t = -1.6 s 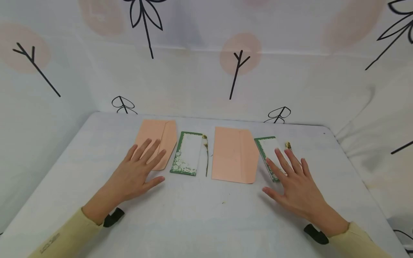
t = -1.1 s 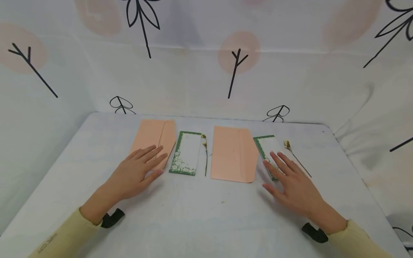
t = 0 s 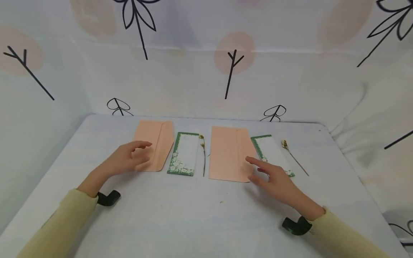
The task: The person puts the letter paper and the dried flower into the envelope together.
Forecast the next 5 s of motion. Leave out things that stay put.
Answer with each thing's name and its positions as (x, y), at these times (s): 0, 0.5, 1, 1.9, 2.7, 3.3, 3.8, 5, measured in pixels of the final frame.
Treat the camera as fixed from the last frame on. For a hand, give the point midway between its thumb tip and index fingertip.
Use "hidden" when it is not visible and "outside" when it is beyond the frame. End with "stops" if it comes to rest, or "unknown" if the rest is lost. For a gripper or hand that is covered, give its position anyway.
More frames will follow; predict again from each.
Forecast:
left hand: (156, 152) (160, 153) (163, 155) (163, 155) (162, 157) (162, 157) (161, 154) (160, 143)
right hand: (254, 169) (231, 164) (207, 157) (175, 150) (169, 157) (166, 157) unknown

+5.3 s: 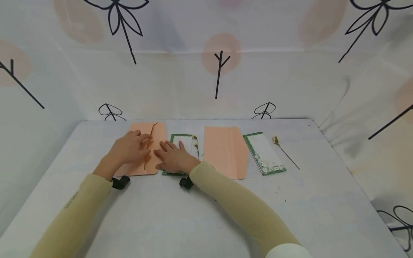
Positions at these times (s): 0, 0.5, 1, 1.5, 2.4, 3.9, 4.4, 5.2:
green-bordered letter paper: (179, 154) (179, 154) (179, 154) (179, 154) (179, 154) (183, 154) (183, 152) (185, 149)

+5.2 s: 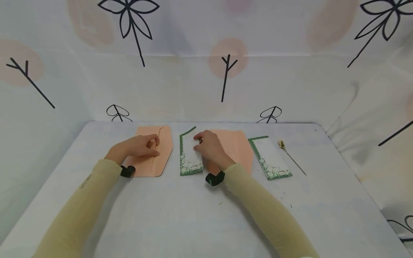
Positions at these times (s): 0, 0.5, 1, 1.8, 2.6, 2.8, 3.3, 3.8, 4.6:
green-bordered letter paper: (191, 151) (192, 151) (193, 150) (191, 145) (178, 145) (176, 144) (169, 147) (163, 151) (164, 151)
right hand: (200, 143) (201, 142) (204, 140) (205, 136) (193, 136) (191, 136) (183, 140) (177, 144) (177, 144)

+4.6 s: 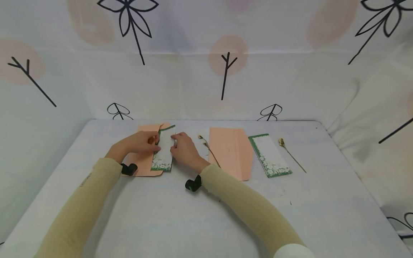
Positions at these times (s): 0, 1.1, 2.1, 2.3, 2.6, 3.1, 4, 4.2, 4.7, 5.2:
right hand: (177, 142) (171, 145) (171, 147) (171, 146) (170, 145) (170, 146) (172, 152) stops

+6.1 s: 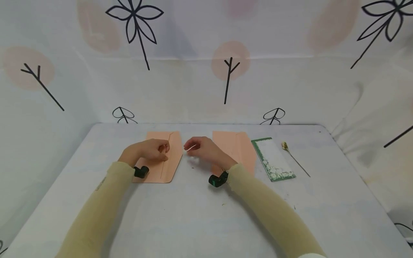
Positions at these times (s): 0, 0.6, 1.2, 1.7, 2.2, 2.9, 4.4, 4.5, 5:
dried flower with two buds: (213, 154) (213, 154) (212, 153) (209, 154) (208, 149) (204, 146) (186, 151) (184, 152) (176, 152)
right hand: (191, 151) (216, 147) (217, 153) (216, 154) (215, 150) (208, 146) (190, 151) (188, 151) (180, 150)

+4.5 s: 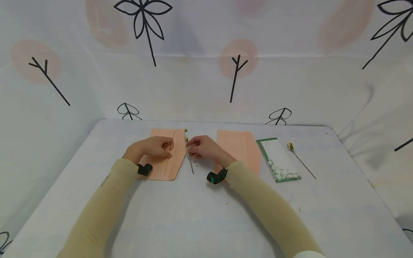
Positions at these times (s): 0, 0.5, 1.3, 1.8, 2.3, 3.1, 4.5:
dried flower with two buds: (188, 150) (180, 150) (172, 151) (172, 152) (171, 151) (169, 151) (166, 154)
left hand: (176, 153) (177, 153) (175, 152) (174, 151) (172, 147) (173, 145) (172, 143)
right hand: (193, 149) (185, 148) (177, 150) (177, 149) (178, 148) (175, 147) (172, 149)

